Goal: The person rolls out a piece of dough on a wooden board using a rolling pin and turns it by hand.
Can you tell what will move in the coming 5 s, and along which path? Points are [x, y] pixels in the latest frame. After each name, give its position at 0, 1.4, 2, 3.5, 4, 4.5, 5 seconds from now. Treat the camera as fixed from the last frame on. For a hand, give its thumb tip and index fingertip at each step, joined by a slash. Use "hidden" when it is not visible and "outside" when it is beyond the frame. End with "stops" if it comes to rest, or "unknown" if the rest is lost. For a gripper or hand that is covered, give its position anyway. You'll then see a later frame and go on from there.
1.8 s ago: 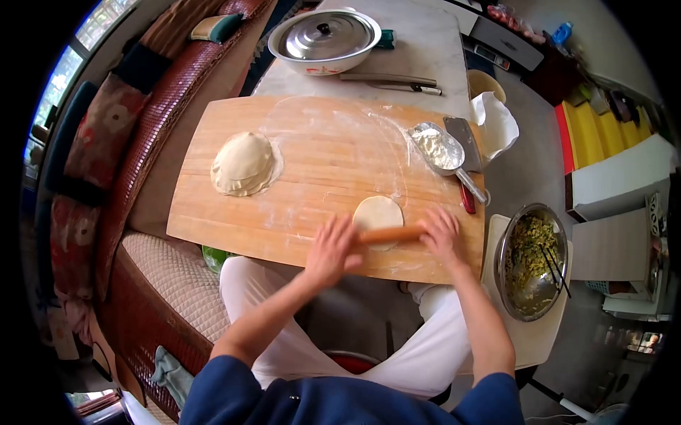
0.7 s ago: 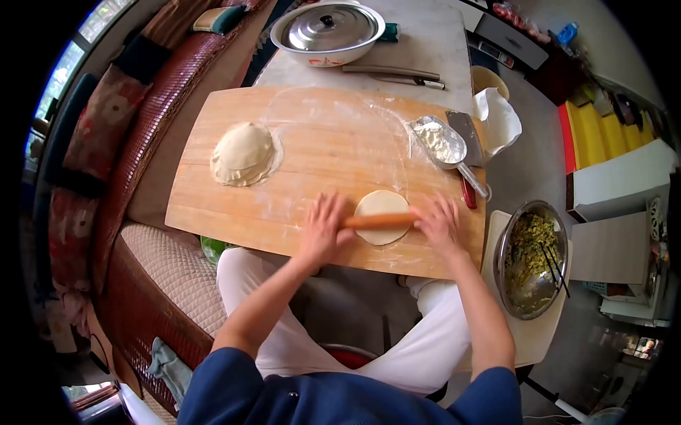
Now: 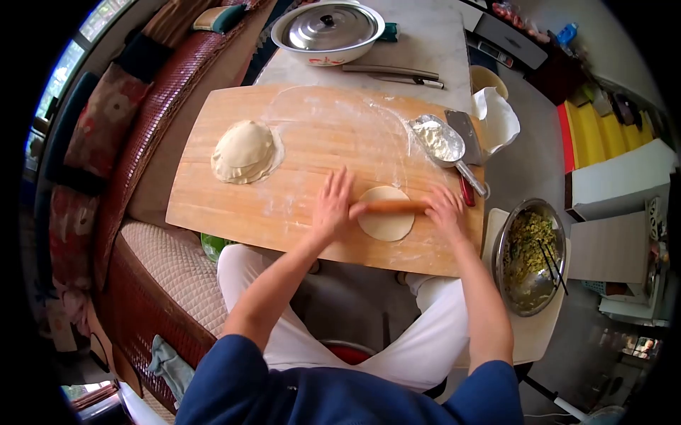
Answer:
wooden rolling pin: [394, 206] [396, 202] [403, 240] [368, 213] [374, 205] stops
flat round dough wrapper: [385, 212] [391, 216] [395, 220] [359, 212] stops
left hand: [363, 205]/[352, 174] [365, 203]/[353, 172] [370, 276]/[374, 237] [345, 241]/[328, 203] [348, 217]/[331, 183] [345, 214]/[330, 183] [343, 213]/[331, 182]
right hand: [425, 213]/[422, 199] [427, 206]/[424, 194] [434, 237]/[430, 221] [400, 216]/[397, 203] [406, 207]/[404, 195] [406, 208]/[402, 193] [402, 211]/[400, 192]

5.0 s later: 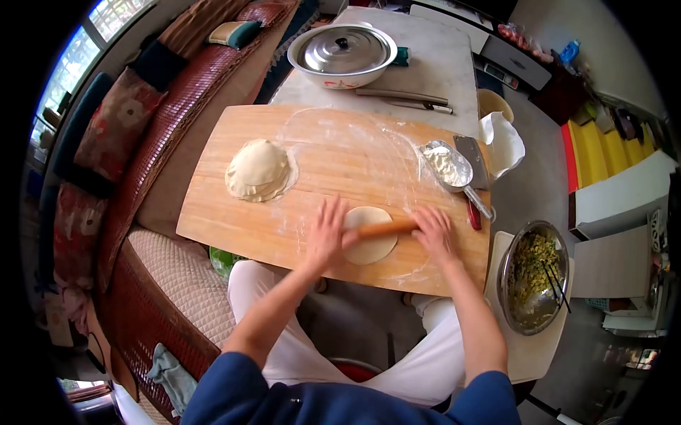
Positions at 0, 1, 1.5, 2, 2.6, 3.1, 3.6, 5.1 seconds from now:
wooden rolling pin: [383, 228] [391, 251] [389, 254] [412, 197] [389, 221] [391, 221] [410, 219] [397, 243]
flat round dough wrapper: [368, 235] [361, 240] [358, 231] [353, 219] [356, 225] [356, 225] [360, 235] [365, 231]
left hand: [355, 235]/[345, 205] [354, 278]/[354, 241] [360, 295]/[352, 251] [364, 213]/[351, 191] [359, 233]/[349, 198] [359, 225]/[348, 193] [367, 253]/[379, 219] [357, 257]/[358, 220]
right hand: [411, 234]/[411, 216] [419, 260]/[418, 244] [419, 259]/[415, 242] [429, 229]/[436, 213] [416, 226]/[415, 210] [417, 230]/[415, 211] [435, 244]/[440, 231] [426, 262]/[429, 246]

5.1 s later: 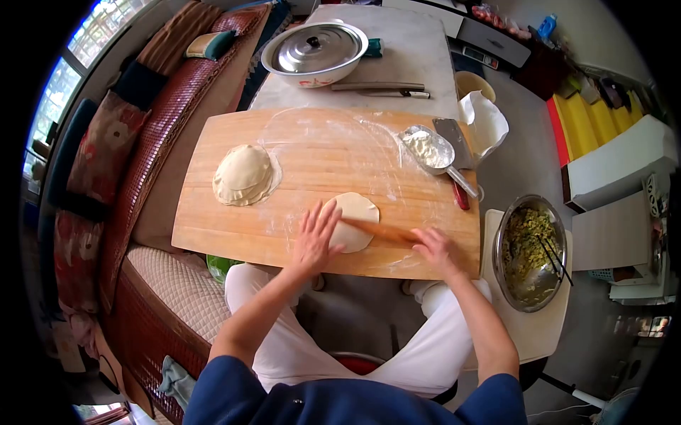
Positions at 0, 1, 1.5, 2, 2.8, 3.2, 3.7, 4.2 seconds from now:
wooden rolling pin: [383, 231] [393, 217] [381, 241] [385, 243] [381, 233] [386, 219] [397, 222] [423, 185]
flat round dough wrapper: [350, 222] [349, 215] [352, 222] [352, 222] [363, 213] [367, 207] [378, 218] [382, 221]
left hand: [345, 249]/[342, 211] [354, 203]/[339, 181] [350, 271]/[345, 235] [356, 283]/[350, 240] [335, 224]/[345, 209] [342, 199]/[339, 178] [378, 209]/[374, 188] [366, 209]/[363, 192]
right hand: [415, 246]/[416, 230] [420, 234]/[423, 219] [409, 251]/[405, 234] [416, 249]/[409, 231] [427, 248]/[414, 233] [425, 248]/[425, 231] [437, 243]/[440, 235] [438, 227]/[445, 224]

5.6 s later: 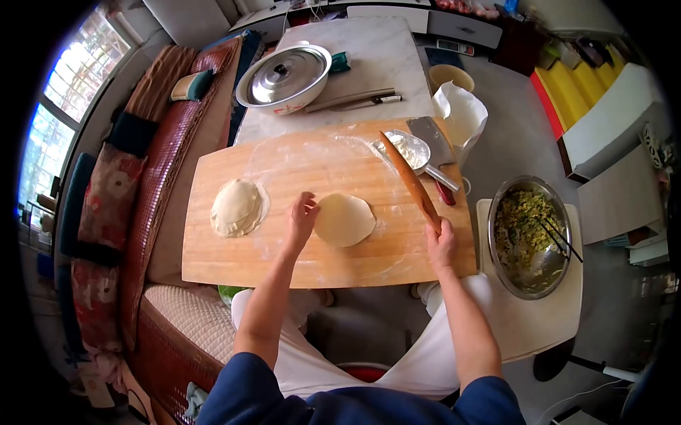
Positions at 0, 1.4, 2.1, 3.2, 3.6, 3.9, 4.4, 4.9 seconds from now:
wooden rolling pin: [412, 182] [360, 235] [374, 245] [365, 264] [397, 207] [367, 245] [369, 244] [392, 215]
flat round dough wrapper: [344, 219] [338, 237] [338, 237] [338, 237] [339, 235] [328, 239] [328, 239] [336, 241]
left hand: [318, 203]/[315, 197] [337, 260]/[317, 227] [337, 270]/[328, 241] [339, 297]/[322, 263] [361, 250]/[354, 221] [331, 274]/[324, 245] [344, 286]/[335, 249] [353, 258]/[351, 226]
right hand: [427, 224]/[434, 221] [392, 237]/[385, 216] [411, 250]/[412, 235] [404, 264]/[395, 251] [430, 237]/[430, 220] [406, 247]/[399, 233] [403, 239]/[396, 225] [429, 238]/[430, 224]

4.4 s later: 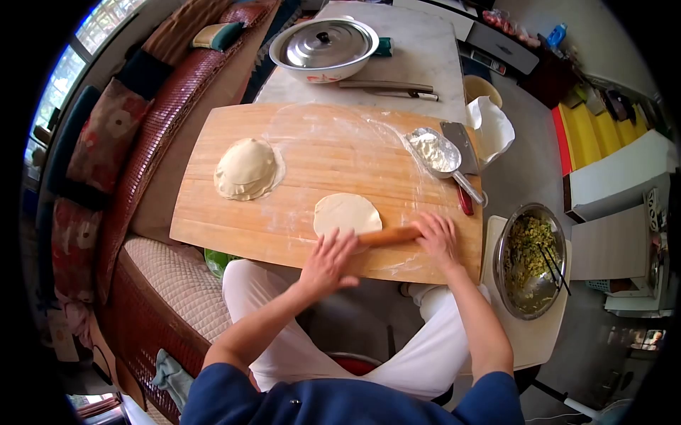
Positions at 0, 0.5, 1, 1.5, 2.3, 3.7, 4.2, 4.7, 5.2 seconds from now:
wooden rolling pin: [387, 236] [415, 212] [371, 198] [408, 221] [377, 198] [398, 187] [384, 231] [385, 200] [422, 199]
flat round dough wrapper: [347, 220] [353, 226] [343, 222] [344, 226] [349, 225] [359, 220] stops
left hand: [354, 274]/[353, 235] [367, 247]/[372, 214] [340, 212]/[324, 177] [356, 241]/[337, 213] [351, 224]/[333, 188] [368, 207]/[349, 178] [347, 254]/[342, 223] [361, 212]/[349, 179] [389, 227]/[381, 198]
right hand: [419, 238]/[416, 223] [446, 242]/[450, 229] [402, 200]/[397, 185] [435, 246]/[437, 228] [405, 200]/[401, 185] [422, 209]/[426, 195] [413, 240]/[411, 222] [409, 213]/[406, 193] [448, 232]/[453, 219]

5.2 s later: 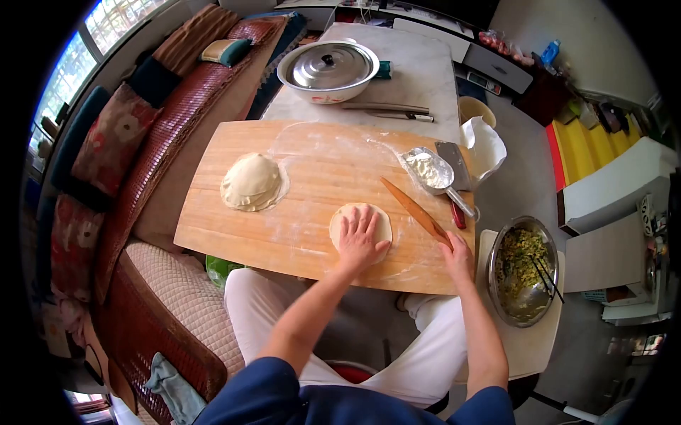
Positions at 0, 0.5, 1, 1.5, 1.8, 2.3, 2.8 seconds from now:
wooden rolling pin: [417, 212] [376, 223] [386, 258] [379, 271] [403, 206] [423, 199] [423, 199]
left hand: [386, 239]/[379, 212] [350, 246]/[341, 214] [355, 297]/[351, 260] [346, 291]/[341, 257] [315, 271]/[305, 247] [361, 242]/[359, 204] [291, 231]/[317, 214]
right hand: [441, 244]/[446, 232] [405, 228]/[402, 214] [418, 267]/[409, 251] [413, 275]/[404, 261] [423, 238]/[425, 216] [360, 216]/[342, 204] [444, 281]/[453, 268]

